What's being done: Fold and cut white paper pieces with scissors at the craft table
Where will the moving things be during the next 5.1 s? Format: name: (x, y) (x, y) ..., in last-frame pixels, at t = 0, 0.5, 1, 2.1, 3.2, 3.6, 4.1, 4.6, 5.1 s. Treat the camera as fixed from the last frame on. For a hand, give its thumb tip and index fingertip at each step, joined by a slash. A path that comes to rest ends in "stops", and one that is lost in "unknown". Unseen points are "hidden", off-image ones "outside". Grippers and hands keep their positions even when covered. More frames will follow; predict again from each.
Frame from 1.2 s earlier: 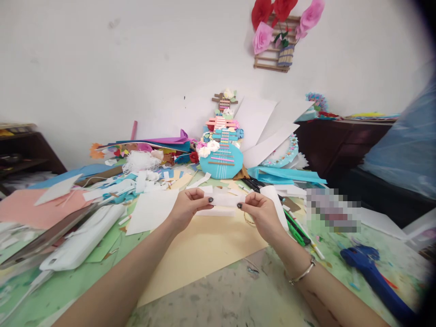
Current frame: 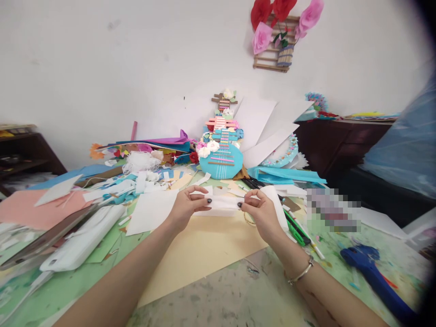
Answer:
left hand: (212, 200)/(208, 193) (211, 198)/(210, 193) (212, 200)/(212, 197) (224, 211)/(211, 181) (225, 214)/(224, 193) (223, 209)/(221, 204) (223, 209)/(220, 205) (224, 212)/(220, 196) (225, 212)/(221, 196)
right hand: (241, 205)/(247, 199) (239, 208)/(237, 197) (241, 213)/(230, 205) (232, 213)/(233, 202) (234, 209)/(237, 203) (234, 208)/(238, 205) (234, 208)/(239, 207) (235, 208)/(239, 200) (230, 216)/(234, 198)

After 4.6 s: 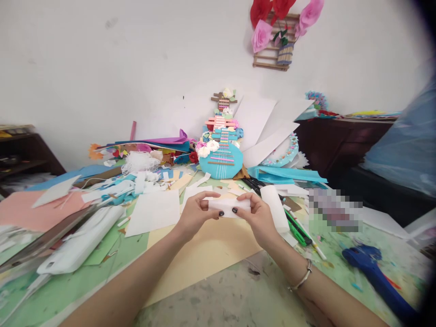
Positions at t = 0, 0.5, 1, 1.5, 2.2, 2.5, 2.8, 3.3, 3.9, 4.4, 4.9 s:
thin white paper sheet: (228, 207) (229, 207) (228, 207) (227, 202) (226, 201) (242, 220) (243, 238) (232, 223) (227, 231) (229, 235) (227, 235)
left hand: (224, 212)/(220, 196) (225, 212)/(221, 196) (224, 209)/(218, 196) (220, 205)/(213, 191) (218, 208)/(215, 188) (209, 191)/(213, 187) (238, 207)/(241, 209) (227, 199)/(224, 208) (229, 211)/(227, 210) (232, 214)/(231, 215) (231, 211)/(228, 213)
right hand: (235, 208)/(239, 200) (230, 216)/(234, 198) (236, 213)/(236, 198) (239, 206)/(241, 197) (243, 201)/(246, 191) (255, 202)/(252, 186) (246, 219)/(241, 195) (235, 212)/(234, 213) (233, 219)/(231, 219) (232, 220)/(232, 222) (236, 214)/(233, 221)

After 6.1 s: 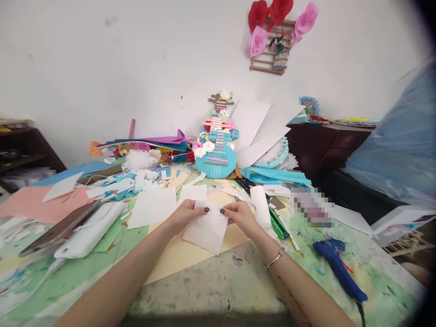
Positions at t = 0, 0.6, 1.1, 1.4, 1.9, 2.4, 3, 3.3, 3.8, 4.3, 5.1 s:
thin white paper sheet: (206, 228) (204, 225) (205, 227) (205, 225) (200, 218) (190, 210) (190, 210) (190, 211) (191, 212) (196, 218) (197, 222)
gold-handled scissors: (248, 206) (248, 206) (248, 206) (248, 206) (240, 206) (243, 203) (220, 222) (221, 222) (223, 220) (221, 221) (219, 223)
left hand: (210, 210)/(211, 213) (203, 209)/(205, 214) (205, 207)/(208, 215) (209, 210)/(210, 211) (201, 206)/(203, 204) (192, 198)/(191, 195) (193, 196)/(195, 195) (195, 197)/(195, 196) (195, 199)/(197, 200) (197, 210)/(192, 206) (201, 214)/(198, 208)
right hand: (220, 210)/(218, 212) (218, 214)/(217, 215) (218, 211)/(219, 216) (221, 207)/(221, 214) (245, 210)/(241, 205) (240, 197)/(232, 197) (227, 213)/(211, 231) (228, 213)/(213, 231) (234, 212)/(213, 228) (234, 216)/(211, 229) (223, 219)/(211, 232)

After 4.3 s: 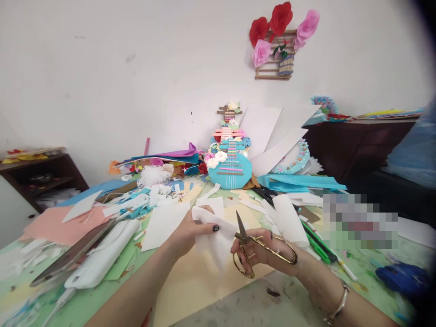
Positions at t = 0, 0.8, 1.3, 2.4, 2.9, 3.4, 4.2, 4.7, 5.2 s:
thin white paper sheet: (217, 238) (218, 242) (219, 243) (217, 235) (219, 241) (221, 244) (222, 249) (221, 248) (220, 243)
left hand: (217, 227)/(211, 223) (223, 232)/(217, 224) (224, 234)/(218, 226) (213, 223)/(212, 220) (217, 225)/(214, 221) (221, 231)/(218, 224) (225, 236)/(224, 230) (223, 234)/(220, 233) (217, 228)/(220, 231)
right hand: (266, 234)/(237, 252) (252, 239)/(237, 257) (256, 234)/(241, 260) (256, 238)/(242, 260) (254, 237)/(239, 240) (250, 237)/(236, 243) (249, 241)/(237, 244) (258, 247)/(241, 239) (251, 246)/(240, 238)

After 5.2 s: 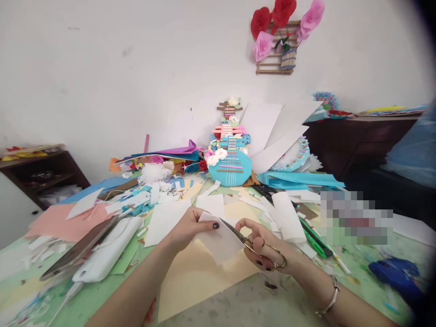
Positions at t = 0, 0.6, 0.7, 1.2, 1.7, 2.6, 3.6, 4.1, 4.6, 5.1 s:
thin white paper sheet: (221, 240) (223, 246) (223, 246) (222, 247) (225, 251) (223, 250) (220, 250) (221, 250) (226, 252) (227, 255)
left hand: (218, 226)/(220, 228) (224, 231)/(226, 233) (224, 232)/(226, 234) (219, 227)/(222, 229) (226, 237)/(229, 238) (222, 241)/(226, 234) (226, 237)/(229, 232) (228, 238)/(232, 232) (223, 244)/(230, 232) (224, 230)/(232, 232)
right hand: (251, 243)/(240, 235) (252, 232)/(235, 238) (252, 232)/(234, 239) (256, 230)/(230, 234) (251, 238)/(231, 241) (254, 228)/(232, 236) (257, 225)/(225, 229) (258, 227)/(225, 230) (253, 230)/(225, 233) (247, 248)/(227, 236)

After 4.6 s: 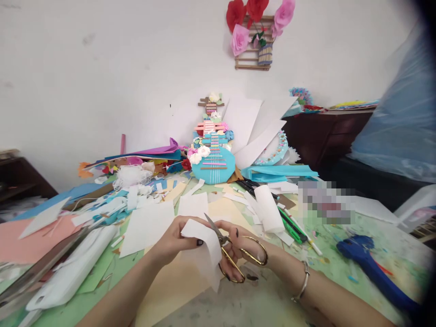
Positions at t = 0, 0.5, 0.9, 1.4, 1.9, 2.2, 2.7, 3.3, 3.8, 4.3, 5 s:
thin white paper sheet: (204, 252) (205, 255) (203, 252) (203, 255) (203, 258) (202, 257) (204, 258) (203, 259) (201, 261) (200, 262) (199, 269)
left hand: (201, 244)/(209, 231) (201, 230)/(210, 231) (201, 229)/(208, 231) (204, 233)/(208, 236) (202, 235)/(206, 239) (202, 237)/(207, 238) (203, 238)/(206, 238) (204, 239)/(208, 240) (202, 235)/(206, 241) (202, 236)/(203, 243) (206, 243)/(206, 252)
right hand: (229, 227)/(204, 232) (223, 246)/(207, 235) (227, 234)/(207, 233) (227, 236)/(206, 233) (228, 233)/(207, 233) (228, 235)/(207, 234) (221, 254)/(208, 234) (221, 249)/(207, 234) (225, 251)/(211, 235) (220, 252)/(209, 236) (224, 245)/(207, 236)

